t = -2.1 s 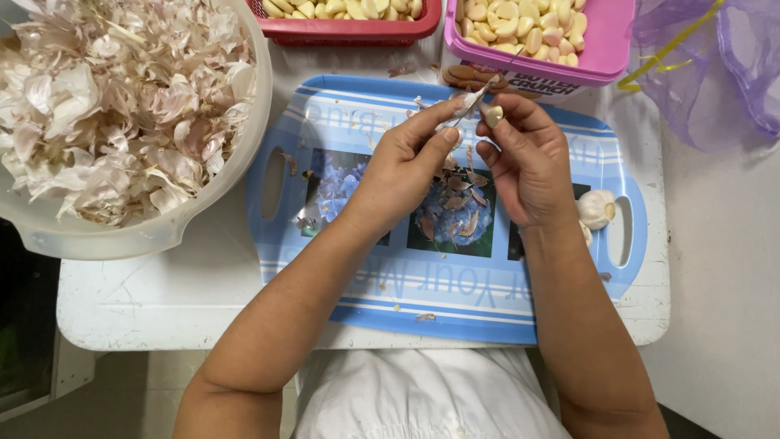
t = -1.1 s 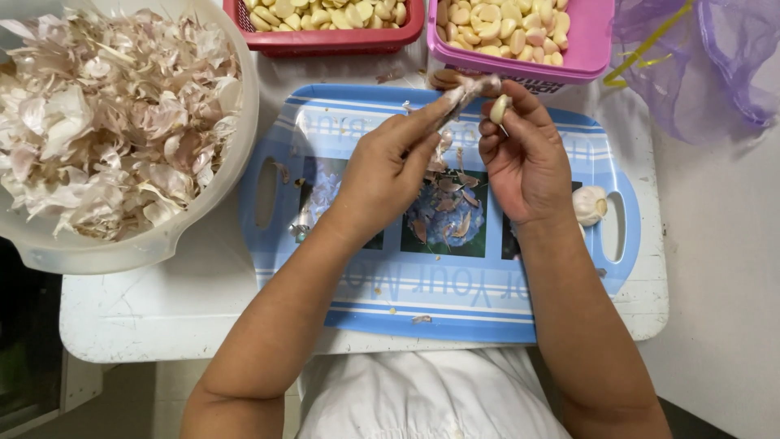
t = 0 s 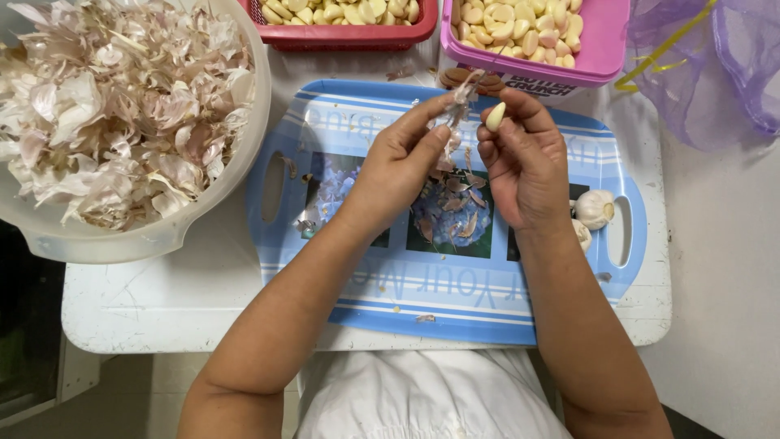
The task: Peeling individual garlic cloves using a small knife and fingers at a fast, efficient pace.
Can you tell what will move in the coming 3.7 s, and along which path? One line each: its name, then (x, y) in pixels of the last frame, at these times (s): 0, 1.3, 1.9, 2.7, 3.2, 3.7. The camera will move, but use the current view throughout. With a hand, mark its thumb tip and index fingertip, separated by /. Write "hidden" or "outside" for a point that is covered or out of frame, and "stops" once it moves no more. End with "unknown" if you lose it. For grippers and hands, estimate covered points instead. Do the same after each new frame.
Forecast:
small knife: (458, 104) (465, 110) (458, 112) (433, 132) (402, 121) (356, 59)
garlic clove: (495, 117) (491, 119) (567, 33) hidden hidden hidden
small pile of garlic skins: (453, 193) (453, 193) (453, 193) (412, 201) (379, 198) (367, 187)
left hand: (448, 130)/(466, 93) (453, 134)/(474, 95) (434, 135)/(455, 109) (412, 147)/(390, 165) (408, 142)/(382, 160) (354, 91)/(354, 123)
right hand: (504, 123)/(503, 101) (503, 122)/(501, 106) (572, 40)/(581, 26) (436, 146)/(421, 136) (391, 226)/(419, 129) (397, 161)/(386, 158)

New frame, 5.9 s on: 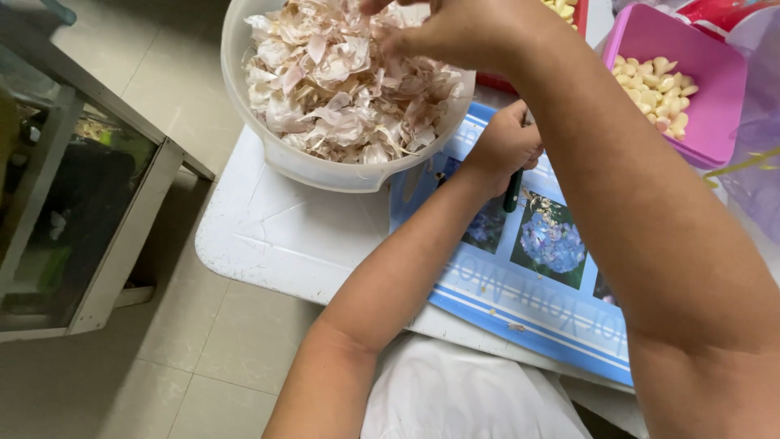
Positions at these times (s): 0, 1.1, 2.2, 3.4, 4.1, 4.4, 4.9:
small knife: (518, 171) (637, 144) (644, 158) (642, 161) (643, 155) (645, 155) (626, 144)
garlic clove: hidden (616, 146) (623, 161) (611, 165) (607, 163) stops
left hand: (552, 129)/(533, 127) (617, 148)/(627, 128) (620, 167)/(638, 149) (614, 170)/(627, 146) (619, 169)/(625, 152) (621, 167)/(627, 151) (603, 155)/(608, 158)
right hand: (376, 55)/(410, 31) (624, 153)/(619, 142) (620, 164)/(620, 157) (617, 160)/(611, 157) (609, 162)/(607, 162) (611, 161)/(611, 165) (616, 157)/(621, 163)

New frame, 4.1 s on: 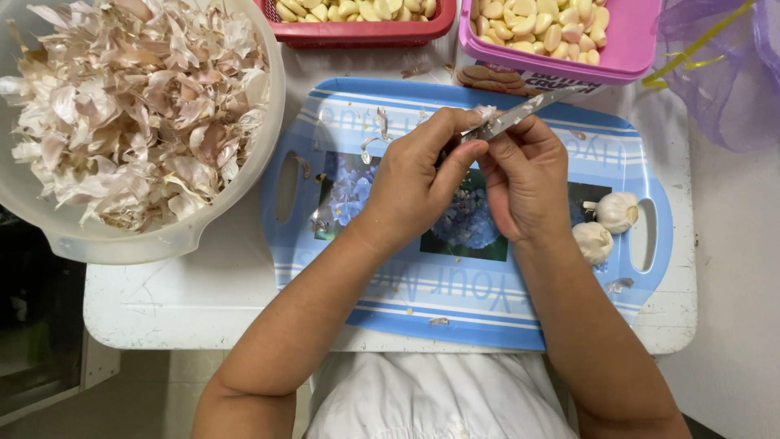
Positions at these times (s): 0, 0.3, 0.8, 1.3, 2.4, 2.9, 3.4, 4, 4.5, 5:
small knife: (507, 119) (508, 120) (492, 105) (493, 100) (505, 126) (507, 119) (494, 106) (482, 105) (502, 112) (495, 108)
garlic clove: (495, 123) (492, 123) (486, 123) (488, 125) (506, 110) (509, 108) (498, 114) (498, 117) (501, 110) (501, 112)
left hand: (483, 145)/(487, 120) (482, 143)/(487, 119) (467, 127)/(478, 126) (466, 124)/(472, 128) (482, 148)/(487, 90) (481, 149)/(489, 107) (467, 131)/(482, 103) (460, 125)/(476, 101) (477, 137)/(486, 100) (469, 131)/(484, 105)
right hand: (493, 123)/(496, 121) (495, 122)/(501, 123) (499, 116)/(511, 119) (478, 128)/(499, 110) (508, 118)/(512, 97) (506, 121)/(509, 104) (507, 116)/(505, 98) (508, 118)/(503, 98) (516, 110)/(511, 93) (511, 115)/(507, 96)

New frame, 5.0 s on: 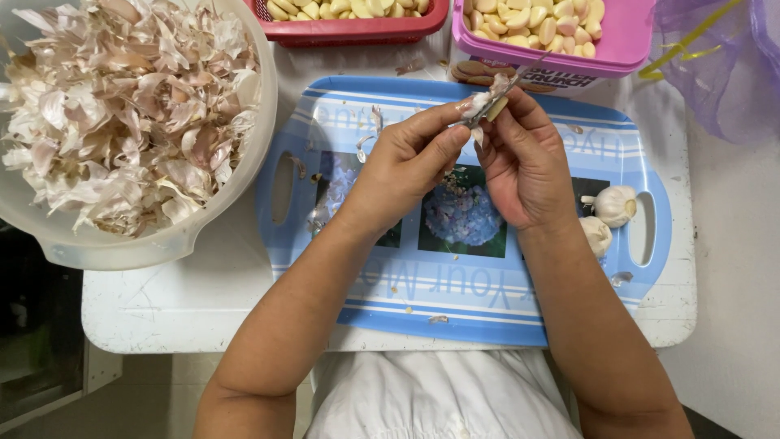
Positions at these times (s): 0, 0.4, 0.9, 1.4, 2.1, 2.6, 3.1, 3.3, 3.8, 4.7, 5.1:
small knife: (490, 105) (466, 95) (460, 73) (483, 121) (507, 150) (508, 148) (518, 153) (510, 145) (509, 152) (539, 143) (544, 145)
whole garlic bulb: (594, 235) (594, 235) (594, 235) (594, 235) (553, 232) (564, 127) (533, 136) (549, 129) (545, 131) (564, 132) (562, 135)
left hand: (464, 129)/(478, 102) (451, 124)/(459, 93) (437, 112)/(440, 67) (476, 145)/(477, 111) (477, 165)/(492, 133) (465, 164)/(492, 138) (475, 171)/(501, 146) (461, 166)/(488, 142) (465, 169)/(490, 148) (467, 177)/(515, 141) (473, 174)/(514, 143)
right hand: (506, 111)/(502, 93) (495, 127)/(502, 83) (502, 121)/(529, 64) (662, 22)/outside (533, 246)/(544, 202) (533, 142)/(556, 97) (509, 158)/(529, 104) (519, 147)/(547, 98) (514, 148)/(543, 102) (602, 109)/(568, 98) (609, 108)/(568, 101)

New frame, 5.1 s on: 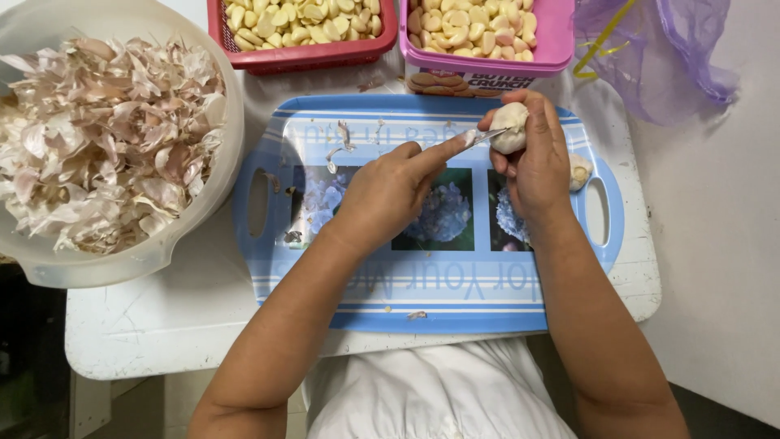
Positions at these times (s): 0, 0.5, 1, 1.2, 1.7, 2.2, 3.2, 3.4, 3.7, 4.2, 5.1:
small knife: (487, 135) (491, 138) (490, 139) (482, 144) (481, 141) (430, 198) stops
whole garlic bulb: (509, 128) (515, 126) (513, 128) (512, 128) (512, 126) (491, 140) (447, 166) (451, 169) (439, 149) (446, 146) (434, 143)
torn piece of garlic husk: hidden hidden hidden hidden hidden hidden hidden hidden (424, 147) (443, 164) (427, 214)
left hand: (432, 169)/(464, 138) (459, 167)/(485, 136) (456, 171)/(480, 139) (457, 168)/(479, 135) (455, 164)/(472, 137) (461, 169)/(458, 134) (434, 155)/(441, 142) (402, 137)/(413, 129) (412, 153)/(423, 126) (429, 161)/(442, 136) (423, 155)/(416, 117)
right hand: (544, 100)/(511, 98) (556, 101)/(518, 94) (554, 106)/(517, 97) (552, 107)/(514, 97) (553, 108)/(519, 96) (523, 109)/(489, 111) (480, 137)/(452, 140) (473, 135)/(451, 147) (469, 135)/(461, 130) (472, 145)/(449, 124) (440, 168)/(440, 122)

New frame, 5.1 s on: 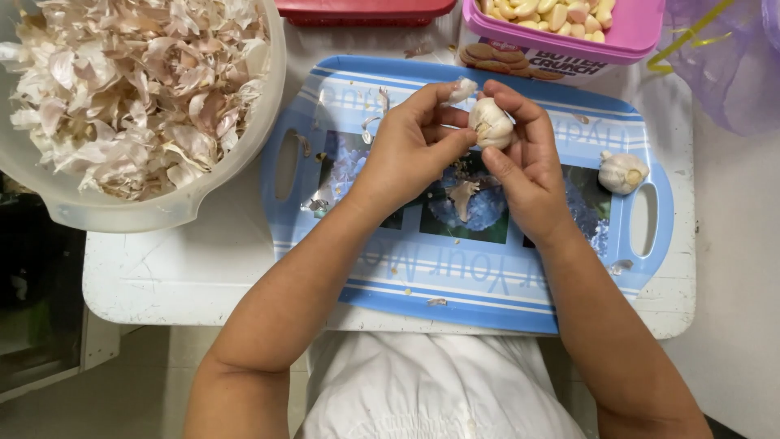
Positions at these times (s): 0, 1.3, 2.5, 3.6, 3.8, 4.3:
whole garlic bulb: (491, 124) (475, 142) (490, 123) (513, 128) (509, 135) (499, 138)
left hand: (471, 135)/(469, 93) (451, 138)/(457, 83) (457, 127)/(459, 64) (487, 142)/(505, 106) (500, 143)/(510, 117) (482, 148)/(510, 107)
right hand: (490, 152)/(499, 101) (490, 155)/(472, 109) (510, 126)/(507, 96) (529, 127)/(514, 94) (527, 128)/(506, 94) (518, 120)/(488, 102)

